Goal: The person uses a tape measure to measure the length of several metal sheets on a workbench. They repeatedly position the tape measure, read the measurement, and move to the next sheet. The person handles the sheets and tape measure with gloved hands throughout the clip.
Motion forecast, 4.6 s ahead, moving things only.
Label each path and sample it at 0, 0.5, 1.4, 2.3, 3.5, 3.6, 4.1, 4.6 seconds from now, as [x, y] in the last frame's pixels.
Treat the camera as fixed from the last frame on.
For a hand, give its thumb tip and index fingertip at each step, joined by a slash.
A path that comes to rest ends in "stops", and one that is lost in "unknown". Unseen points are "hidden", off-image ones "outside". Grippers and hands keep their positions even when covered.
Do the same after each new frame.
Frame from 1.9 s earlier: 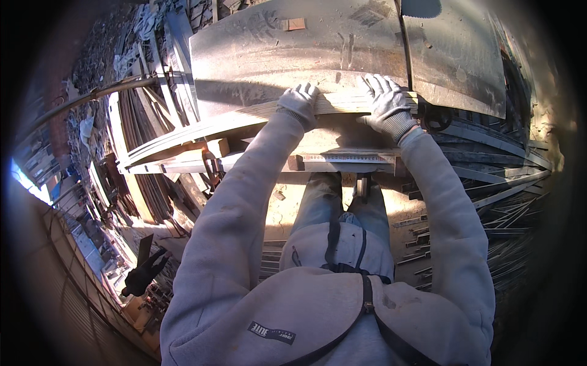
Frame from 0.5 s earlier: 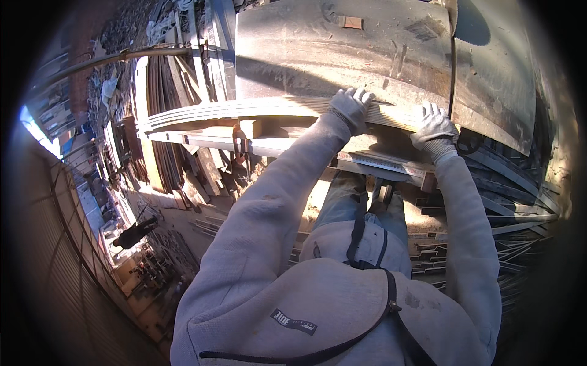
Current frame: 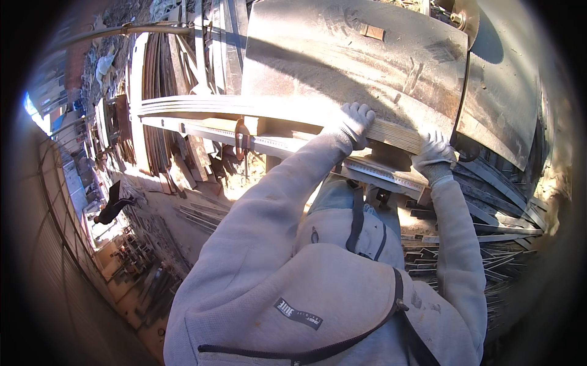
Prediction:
long bundle of plywood strips: [293, 111] [304, 119] [330, 120] [346, 123] [368, 128] [361, 125] [334, 116] [338, 111]
sliding metal saw table with ruler fence: [353, 73] [353, 73] [353, 73] [353, 73] [353, 73] [353, 73] [366, 60] [373, 47]
left hand: [363, 132]/[366, 119] [357, 137]/[362, 121] [382, 143]/[387, 123] [391, 140]/[397, 125] [387, 138]/[391, 121] [388, 138]/[391, 121] [386, 138]/[389, 117] [395, 135]/[394, 109]
right hand: [408, 156]/[422, 131] [407, 155]/[417, 141] [406, 151]/[411, 134] [480, 119]/[457, 123] [485, 168]/[482, 169] [487, 175]/[484, 175] [409, 137]/[414, 116] [412, 132]/[417, 118]

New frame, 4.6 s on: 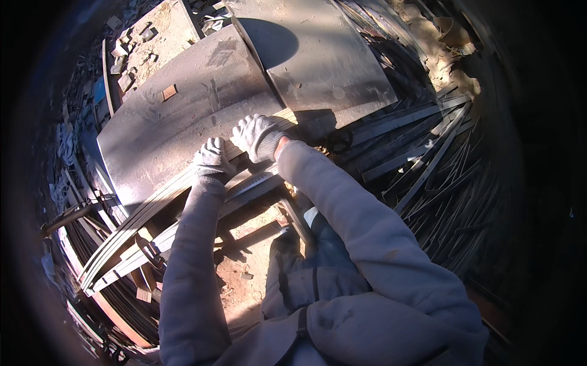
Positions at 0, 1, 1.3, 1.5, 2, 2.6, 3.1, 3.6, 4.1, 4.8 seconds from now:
left hand: [242, 160]/[223, 144] [236, 158]/[217, 145] [237, 158]/[217, 142] [238, 158]/[217, 141] [239, 158]/[218, 140] [239, 155]/[218, 138] [239, 152]/[218, 137] [231, 150]/[217, 135] [236, 149]/[215, 132] [233, 159]/[210, 143]
right hand: [247, 144]/[242, 131] [245, 144]/[239, 131] [245, 142]/[239, 128] [246, 142]/[240, 127] [248, 142]/[241, 127] [249, 140]/[242, 125] [248, 139]/[240, 124] [247, 137]/[240, 122] [246, 136]/[236, 120] [236, 149]/[228, 133]

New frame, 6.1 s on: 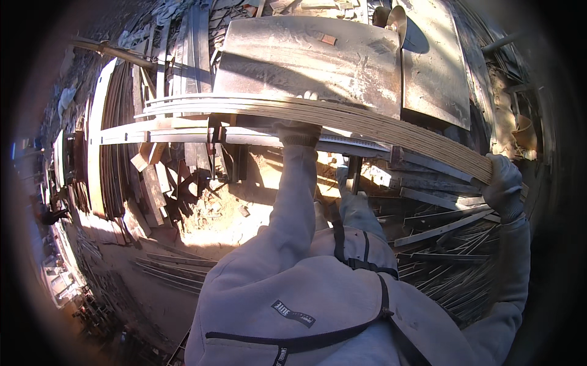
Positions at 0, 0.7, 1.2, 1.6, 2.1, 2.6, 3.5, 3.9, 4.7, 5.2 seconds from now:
long bundle of plywood strips: [316, 112] [277, 90] [475, 271] [380, 251] [374, 179] [404, 147] [404, 151] [410, 138] [376, 146] [372, 156]
sliding metal saw table with ruler fence: [314, 71] [314, 71] [314, 71] [314, 71] [314, 71] [314, 71] [314, 71] [326, 81] [308, 90] [308, 90]
left hand: [278, 116]/[302, 103] [275, 147]/[332, 149] [346, 245]/[348, 238] [355, 242]/[340, 238] [314, 184]/[322, 141] [379, 137]/[367, 111] [378, 158]/[363, 145] [417, 159]/[404, 158] [333, 143]/[333, 114] [330, 138]/[327, 122]
right hand: [477, 180]/[489, 157] [365, 251]/[379, 235] [484, 338]/[524, 257] [459, 257]/[447, 233] [486, 193]/[475, 188] [497, 164]/[489, 165] [489, 136]/[480, 139] [487, 130]/[478, 133] [484, 145]/[475, 148] [479, 156]/[470, 158]

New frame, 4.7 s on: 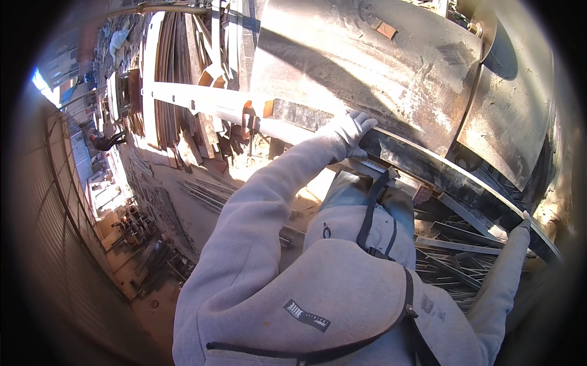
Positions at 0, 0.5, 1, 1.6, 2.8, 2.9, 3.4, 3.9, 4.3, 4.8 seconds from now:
long bundle of plywood strips: [417, 160] [410, 170] [406, 173] [400, 172] [432, 180] [433, 181] [445, 186] [443, 176] [447, 179] [444, 174]
sliding metal saw table with ruler fence: [362, 73] [362, 73] [362, 73] [362, 73] [362, 73] [362, 73] [362, 73] [372, 67] [373, 62] [372, 58]
left hand: [364, 156]/[374, 122] [362, 150]/[365, 129] [354, 152]/[358, 131] [350, 152]/[349, 132] [338, 147]/[343, 123] [339, 146]/[346, 122] [387, 163]/[390, 140] [388, 153]/[392, 135] [386, 146]/[391, 131] [388, 147]/[392, 130]
right hand: [532, 208]/[524, 202] [522, 214]/[514, 209] [518, 214]/[511, 210] [506, 231]/[502, 223] [512, 228]/[503, 218] [512, 228]/[503, 218] [512, 230]/[503, 215] [513, 225]/[502, 211] [472, 209]/[497, 198] [468, 200]/[480, 184]

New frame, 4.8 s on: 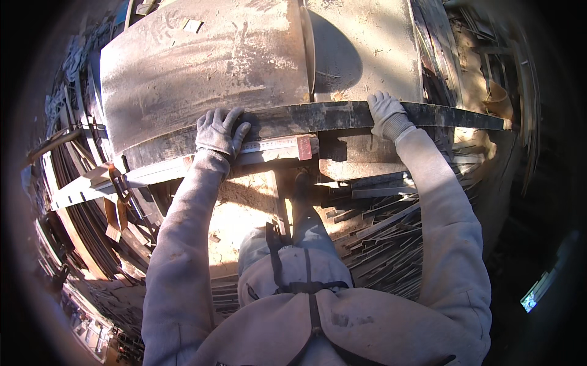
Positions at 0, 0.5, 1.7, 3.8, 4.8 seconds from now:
long bundle of plywood strips: [326, 115] [324, 117] [326, 115] [422, 187] [377, 192]
short bundle of plywood strips: hidden hidden hidden [176, 150] [172, 194]
sliding metal saw table with ruler fence: [204, 64] [204, 64] [204, 66] [210, 221] [210, 221]
left hand: [246, 126]/[240, 109] [245, 125]/[240, 109] [243, 121]/[240, 109] [171, 190]/[159, 163] [235, 237]/[237, 213]
right hand: [375, 125]/[375, 101] [375, 127]/[375, 101] [375, 126]/[372, 99] [414, 206]/[412, 184] [355, 214]/[344, 198]

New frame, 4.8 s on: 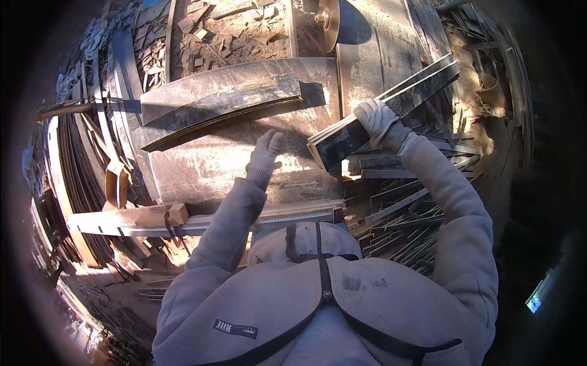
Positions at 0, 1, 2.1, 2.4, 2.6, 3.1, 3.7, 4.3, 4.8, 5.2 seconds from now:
long bundle of plywood strips: [381, 112] [325, 154] [322, 191] [312, 192] [308, 194] [305, 196] [311, 195] [334, 176] [335, 111] [333, 71]
sliding metal saw table with ruler fence: [243, 142] [243, 142] [243, 142] [243, 142] [243, 142] [243, 142] [243, 142] [243, 142] [248, 60] [247, 28]
left hand: [278, 134]/[272, 132] [186, 216]/[194, 213] [256, 203]/[247, 185] [251, 204]/[243, 190] [245, 207]/[238, 192] [240, 208]/[235, 192] [233, 210]/[230, 188] [285, 185]/[278, 167] [275, 114]/[269, 99] [274, 69]/[267, 58]
right hand: [365, 131]/[358, 114] [379, 132]/[364, 111] [390, 186]/[385, 167] [383, 189]/[379, 169] [379, 190]/[375, 171] [378, 191]/[373, 172] [382, 189]/[376, 168] [384, 180]/[379, 156] [385, 120]/[380, 97] [386, 86]/[379, 64]

